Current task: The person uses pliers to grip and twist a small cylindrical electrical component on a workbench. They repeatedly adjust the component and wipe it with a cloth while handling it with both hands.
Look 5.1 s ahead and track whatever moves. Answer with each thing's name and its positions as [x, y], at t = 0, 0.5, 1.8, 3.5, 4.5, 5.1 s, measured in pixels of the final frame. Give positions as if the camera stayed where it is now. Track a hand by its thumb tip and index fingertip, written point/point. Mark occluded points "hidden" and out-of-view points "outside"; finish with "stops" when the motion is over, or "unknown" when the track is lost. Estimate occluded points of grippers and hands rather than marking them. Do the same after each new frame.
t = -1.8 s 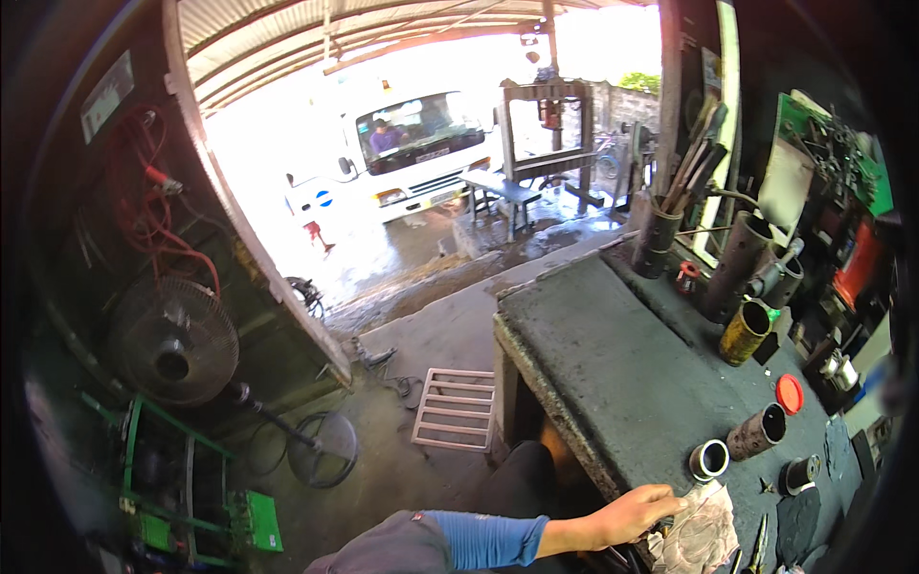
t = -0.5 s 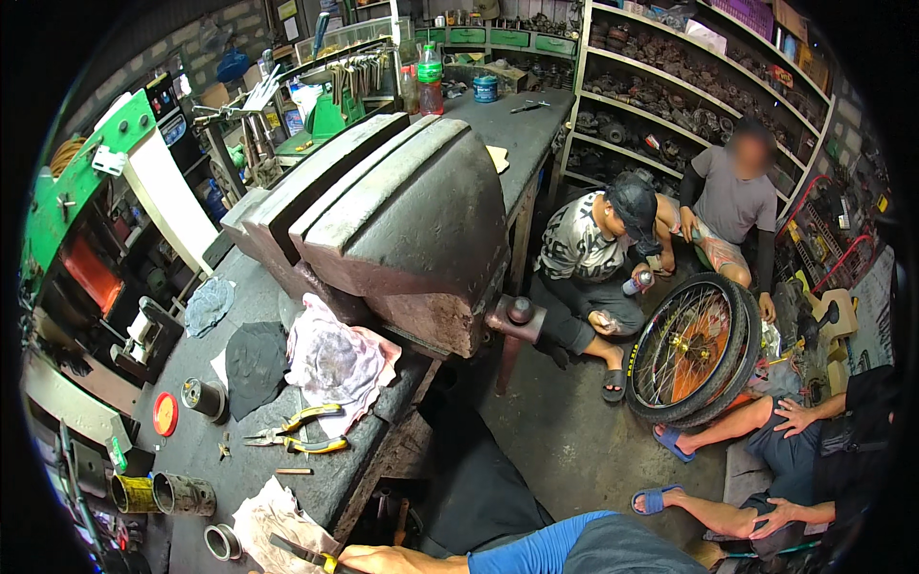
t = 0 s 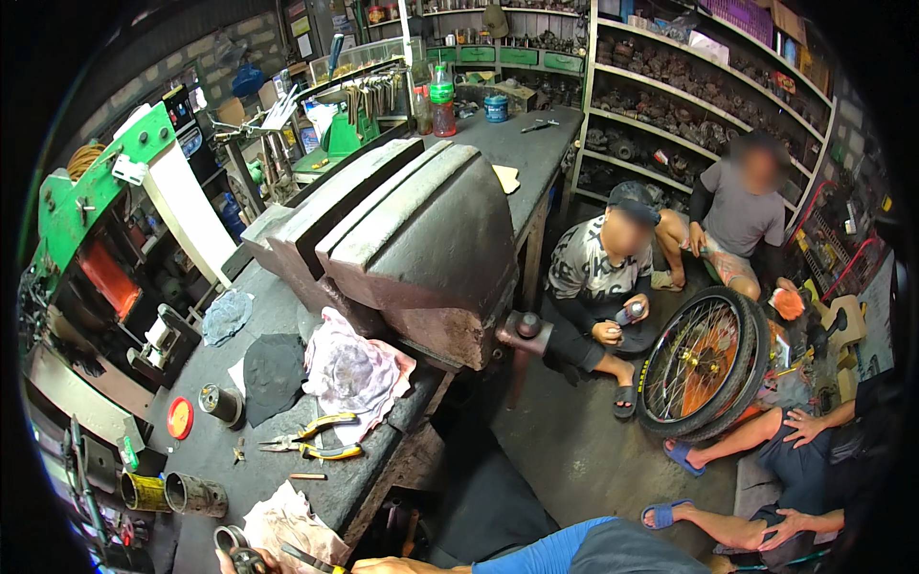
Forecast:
black cylindrical solenoid with copper terminal: [247, 561] [256, 548] outside outside outside outside
yellow and black combination pliers: [324, 565] [333, 532] [350, 542] [342, 556] [331, 549] [333, 545]
left hand: [217, 545]/[241, 547] [223, 532]/[247, 538] [244, 567]/[273, 571] outside outside [213, 572]/[244, 573]
right hand: outside outside/[349, 559] [379, 542]/[349, 537] [378, 558]/[307, 542] [368, 567]/[327, 555] [352, 543]/[335, 543]

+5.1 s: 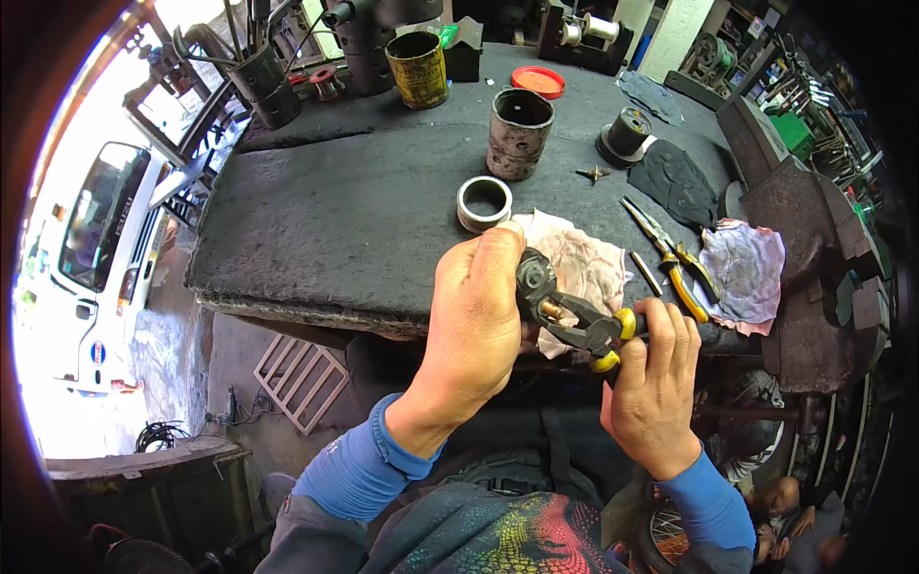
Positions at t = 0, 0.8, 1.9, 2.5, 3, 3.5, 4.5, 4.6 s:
black cylindrical solenoid with copper terminal: [534, 283] [528, 270] [546, 292] [543, 302] [559, 320] [557, 311] [564, 319] [565, 316]
yellow and black combination pliers: [610, 340] [603, 339] [591, 356] [626, 357] [624, 369] [606, 370] [621, 371] [621, 369]
left hand: [509, 208]/[565, 265] [491, 219]/[546, 256] [496, 249]/[552, 277] [519, 240]/[561, 281] [542, 260]/[583, 308] [505, 264]/[571, 294] [536, 250]/[582, 302] [536, 250]/[581, 301]
right hand: [626, 359]/[631, 346] [601, 381]/[614, 341] [575, 401]/[598, 363] [627, 393]/[640, 359] [637, 390]/[645, 375] [597, 410]/[617, 371] [622, 408]/[634, 365] [619, 409]/[632, 365]

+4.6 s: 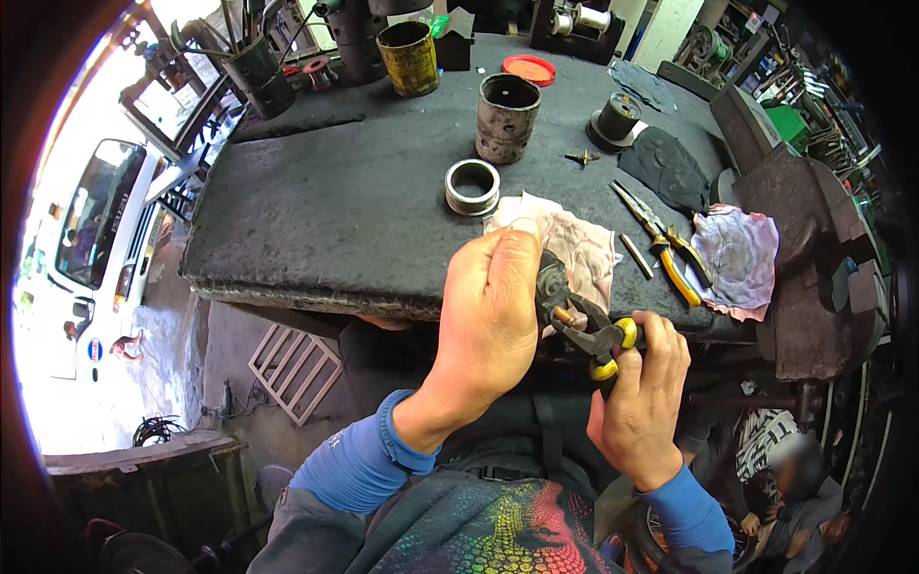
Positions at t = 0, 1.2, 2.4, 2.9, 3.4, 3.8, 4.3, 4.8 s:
black cylindrical solenoid with copper terminal: [550, 287] [545, 290] [512, 275] [523, 310] [543, 313] [529, 269] [536, 283] [562, 347]
yellow and black combination pliers: [612, 347] [601, 353] [676, 265] [687, 224] [694, 235] stops
left hand: [520, 220]/[566, 273] [521, 234]/[554, 288] [499, 235]/[538, 256] [517, 256]/[534, 306] [541, 250]/[569, 330] [519, 205]/[568, 281] [533, 207]/[532, 284] [574, 254]/[561, 344]
right hand: [610, 389]/[623, 343] [598, 393]/[613, 354] [668, 326]/[684, 289] [694, 247]/[704, 235] [666, 364]/[663, 358] [591, 411]/[596, 402] [592, 421]/[594, 418] [590, 420]/[592, 416]

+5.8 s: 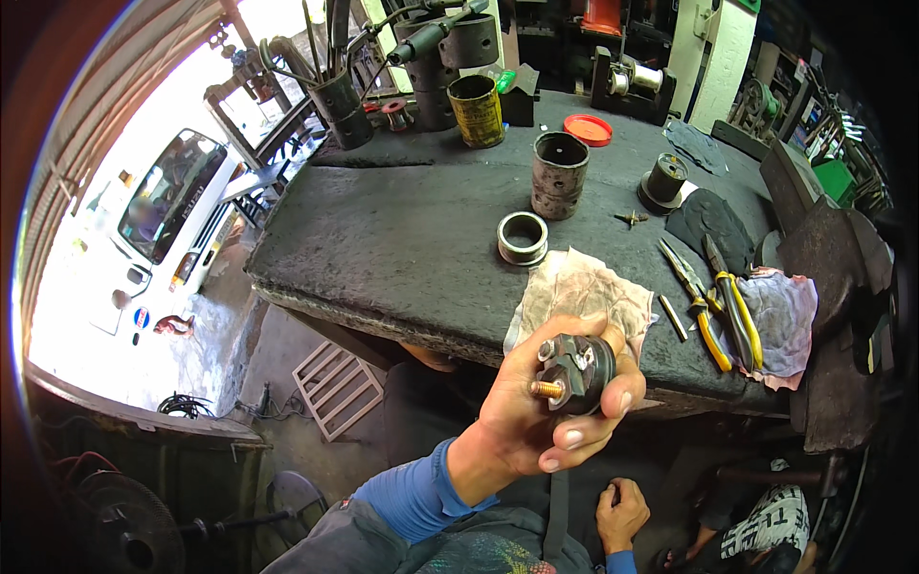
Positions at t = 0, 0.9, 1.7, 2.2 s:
black cylindrical solenoid with copper terminal: [574, 373] [593, 407] [568, 281] [522, 256]
left hand: [579, 304]/[589, 368] [557, 371]/[588, 398] [556, 236]/[588, 268] [528, 222]/[546, 241]
right hand: [612, 488]/[615, 485] [612, 488]/[613, 486] outside outside

